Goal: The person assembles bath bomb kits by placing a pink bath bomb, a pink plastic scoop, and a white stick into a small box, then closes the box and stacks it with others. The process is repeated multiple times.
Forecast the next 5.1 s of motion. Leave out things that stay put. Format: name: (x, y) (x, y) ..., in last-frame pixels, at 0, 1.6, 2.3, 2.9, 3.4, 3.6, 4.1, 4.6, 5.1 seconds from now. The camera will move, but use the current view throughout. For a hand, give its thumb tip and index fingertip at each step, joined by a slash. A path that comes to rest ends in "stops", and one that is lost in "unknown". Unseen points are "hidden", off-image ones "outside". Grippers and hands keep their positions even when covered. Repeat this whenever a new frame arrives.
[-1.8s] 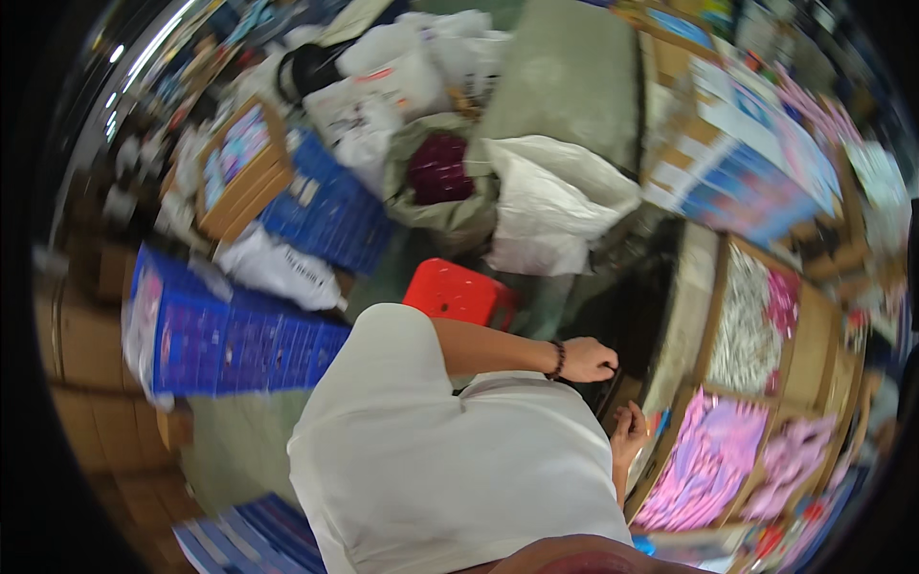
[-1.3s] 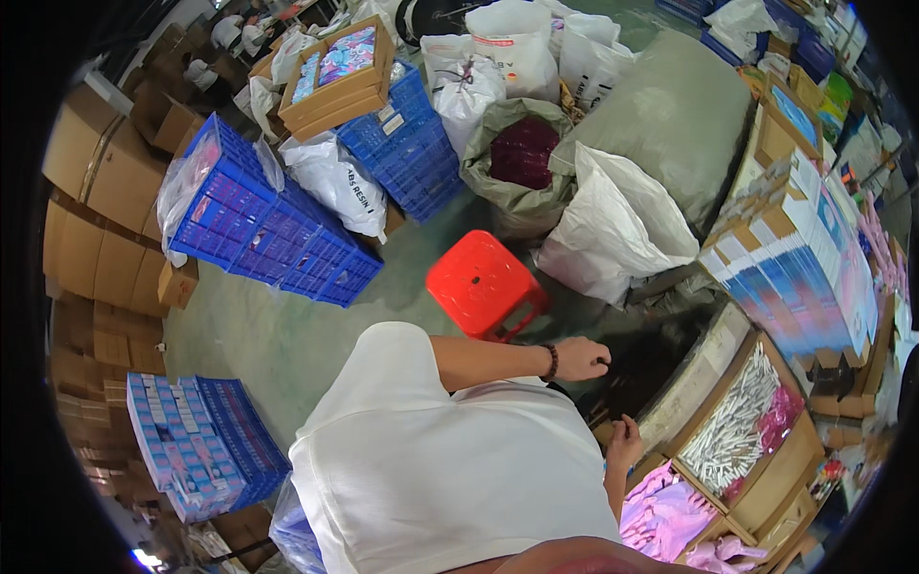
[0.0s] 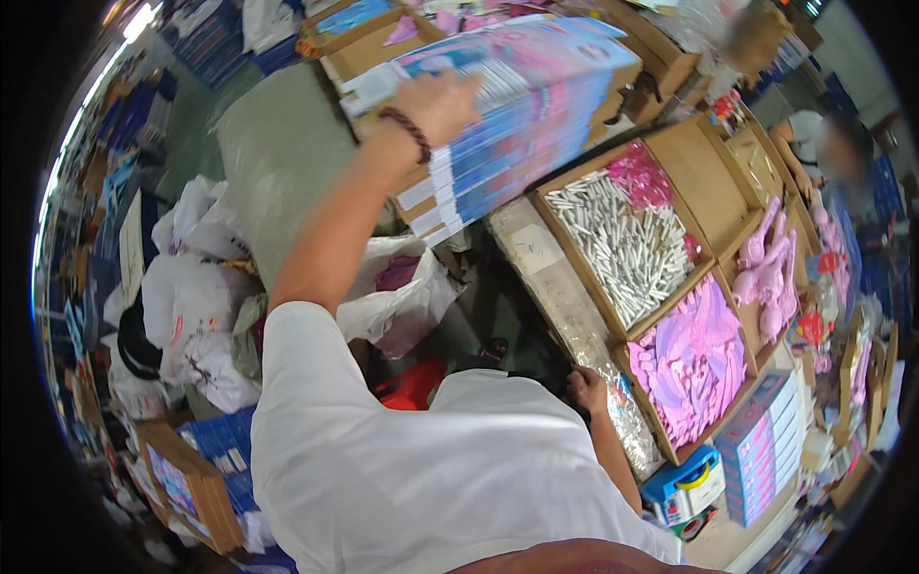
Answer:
blue and pink toy box: (495, 60) (643, 398) (564, 368) (575, 383) (623, 433) (623, 457) (611, 470) (588, 429) (599, 366)
left hand: (466, 112)/(469, 75) (657, 428)/(719, 396) (630, 341)/(658, 305) (633, 371)/(664, 332) (612, 440)/(659, 403) (610, 462)/(660, 436) (601, 474)/(646, 456) (581, 434)/(624, 410) (568, 391)/(603, 373)
right hand: (574, 373)/(573, 369) (684, 456)/(682, 431) (662, 381)/(658, 368) (644, 413)/(659, 381) (661, 494)/(659, 493) (663, 491)/(658, 487) (659, 489)/(655, 488) (645, 505)/(639, 504) (629, 421)/(622, 421)

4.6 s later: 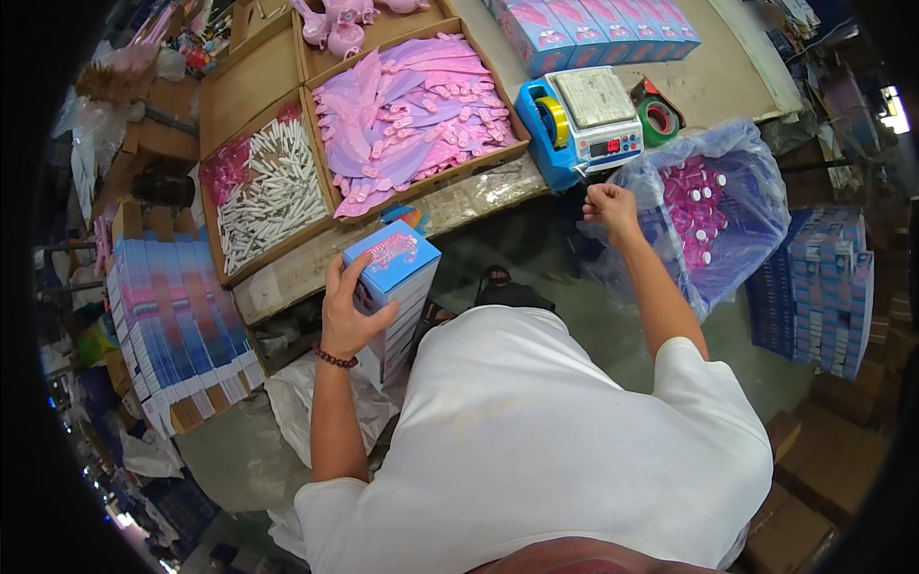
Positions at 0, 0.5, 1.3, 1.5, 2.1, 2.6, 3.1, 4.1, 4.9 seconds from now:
blue and pink toy box: (393, 294) (308, 285) (219, 332) (207, 317) (248, 230) (306, 255) (302, 260) (381, 187) (409, 272)
pink plastic wand: hidden hidden hidden hidden outside outside outside (348, 210) (382, 235)
left hand: (391, 306)/(367, 255) (338, 318)/(309, 291) (250, 330)/(208, 319) (206, 333)/(172, 320) (279, 261)/(243, 214) (309, 286)/(261, 267) (308, 302)/(264, 266) (399, 261)/(370, 214) (382, 306)/(368, 296)
right hand: (588, 185)/(587, 191) (428, 218)/(429, 225) (268, 296)/(295, 294) (276, 304)/(269, 257) (289, 201)/(250, 188) (350, 10)/(373, 11) outside (397, 40)/(393, 30) (408, 77)/(402, 71)

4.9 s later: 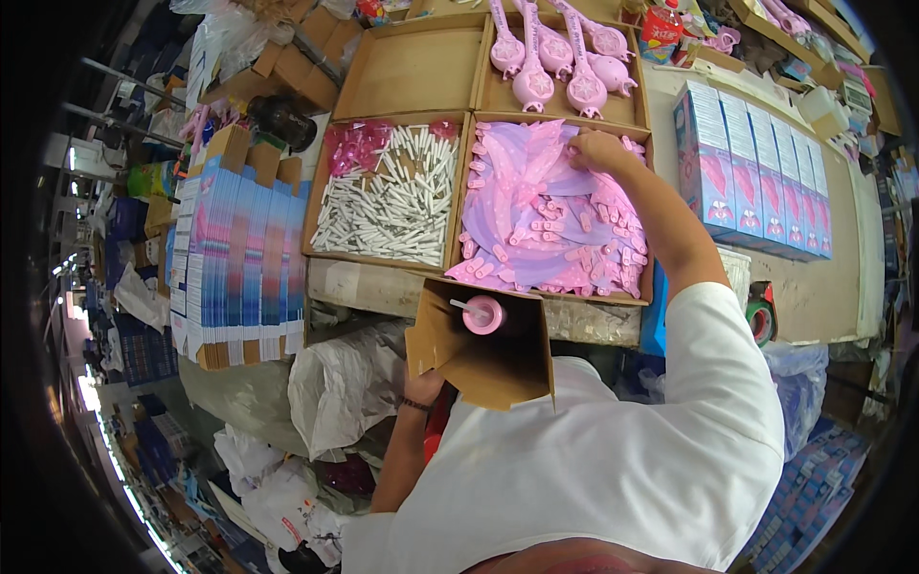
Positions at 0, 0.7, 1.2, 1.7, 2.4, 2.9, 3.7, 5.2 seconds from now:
blue and pink toy box: (485, 347) (428, 318) (481, 320) (503, 331) (498, 372) (511, 403) (478, 360) (532, 327)
pink plastic wand: (482, 314) (478, 311) (504, 339) (500, 346) (492, 359) (495, 370) hidden hidden
pink and purple plastic wing: (553, 161) (571, 186) (562, 233) (559, 262) (654, 233) (682, 226) (494, 358) hidden
translucent pink plastic cup: (444, 131) (444, 131) (444, 131) (447, 129) (470, 429) hidden hidden hidden
left hand: (445, 356)/(436, 339) (430, 208)/(422, 196) (438, 142)/(445, 137) (461, 133)/(446, 125) (435, 355)/(428, 276) (513, 319)/(537, 310) (476, 362)/(450, 257) (482, 334)/(437, 266)
right hand: (577, 161)/(574, 150) (613, 187)/(614, 181) (600, 252)/(608, 248) (591, 282)/(595, 280) (657, 269)/(655, 264) (685, 287)/(681, 296) (536, 362)/(517, 329) (687, 415)/(699, 416)

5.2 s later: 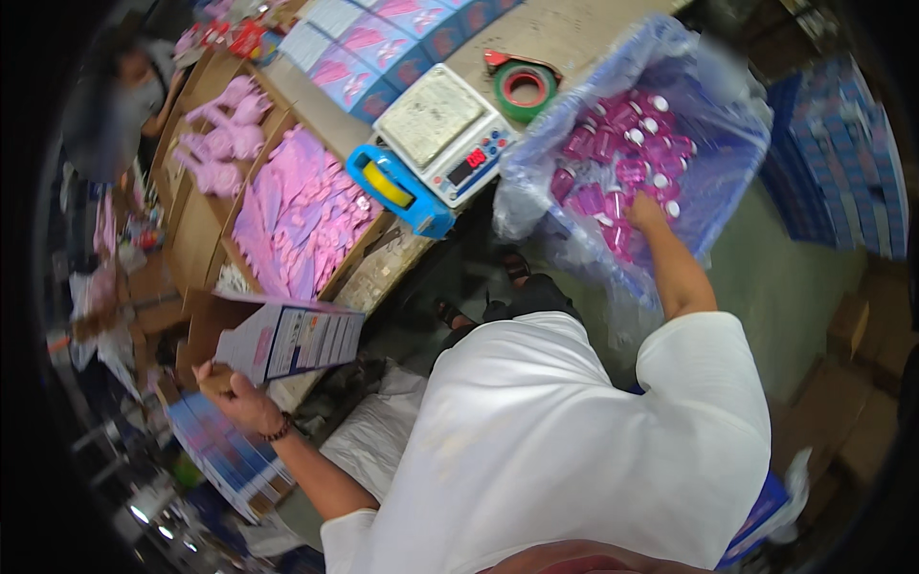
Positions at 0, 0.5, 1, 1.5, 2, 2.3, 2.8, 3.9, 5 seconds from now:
blue and pink toy box: (273, 340) (280, 375) (239, 395) (229, 387) (240, 382) (235, 383) (214, 379) (243, 372) (270, 363)
pink plastic wand: hidden (266, 384) (239, 411) (219, 406) (222, 405) (223, 405) (217, 412) hidden hidden
pink bottle with white cap: hidden (633, 135) (214, 386) (239, 396) hidden hidden hidden hidden hidden
left hand: (233, 376)/(207, 363) (314, 410)/(257, 394) (277, 411)/(234, 402) (258, 404)/(218, 391) (274, 407)/(201, 404) (273, 405)/(198, 403) (271, 397)/(198, 402) (248, 382)/(215, 368) (289, 404)/(223, 352)
right hand: (623, 212)/(640, 198) (637, 138)/(638, 131) (239, 399)/(185, 358) (250, 395)/(223, 342) (258, 351)/(237, 332) (245, 362)/(230, 340) (233, 441)/(251, 399) (243, 387)/(256, 361) (273, 360)/(263, 332)

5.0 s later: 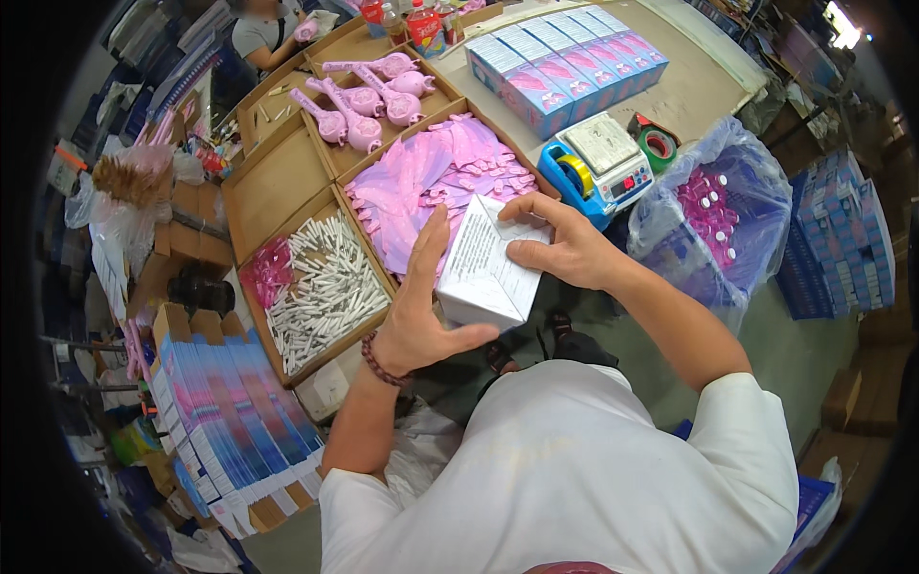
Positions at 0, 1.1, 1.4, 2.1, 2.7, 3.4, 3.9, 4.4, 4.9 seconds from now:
blue and pink toy box: (491, 265) (639, 78) (635, 89) stops
blue and pink toy box: (172, 423) (172, 423) (172, 423) (181, 440) (419, 318) (463, 304) (444, 327) (454, 312) (384, 401)
left hand: (492, 325)/(449, 225) (515, 287)/(459, 258) (435, 334)/(384, 312) (202, 442)/(186, 431) (422, 372)/(400, 329) (458, 325)/(444, 294) (496, 324)/(462, 287) (464, 333)/(434, 236) (387, 334)/(354, 276)
right hand: (509, 257)/(501, 227) (628, 110)/(681, 75) (630, 117)/(676, 87) (472, 324)/(457, 304) (461, 330)/(451, 326) (511, 290)/(519, 269) (519, 304)/(534, 302) (538, 230)/(495, 232) (426, 323)/(406, 299)

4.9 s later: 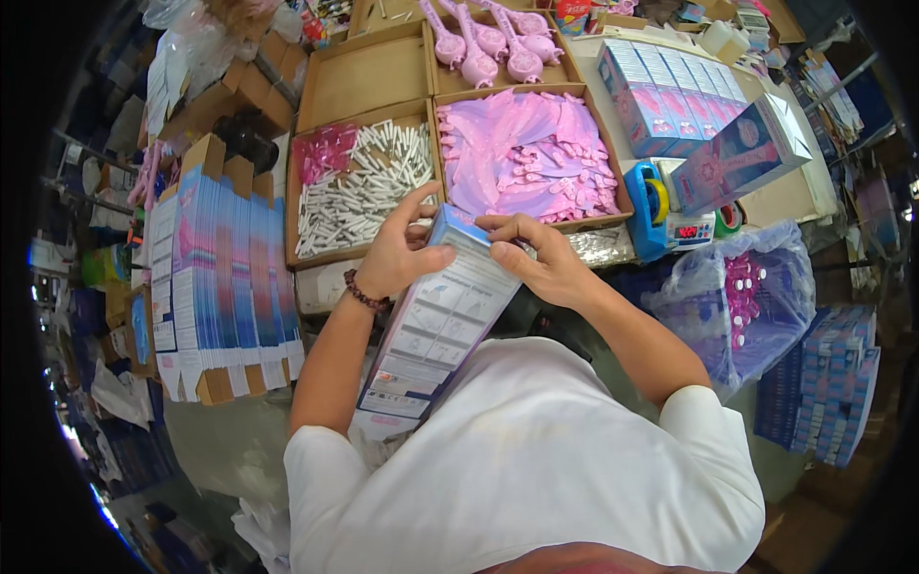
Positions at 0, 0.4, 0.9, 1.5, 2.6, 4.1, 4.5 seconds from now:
blue and pink toy box: (438, 316) (418, 325) (496, 332) (635, 305) (442, 314) (430, 245) (435, 224)
pink plastic wand: (520, 57) (520, 57) (520, 57) (520, 57) (520, 57) (520, 65) (515, 37)
left hand: (447, 254)/(435, 187) (452, 251)/(440, 193) (501, 246)/(483, 191) (574, 324)/(577, 261) (450, 329)/(438, 295) (429, 302)/(377, 262) (428, 288)/(381, 245)
right hand: (496, 260)/(483, 230) (499, 237)/(486, 217) (543, 266)/(523, 233) (655, 238)/(656, 236) (521, 264)/(520, 278) (522, 89)/(545, 61) (519, 55)/(526, 47)

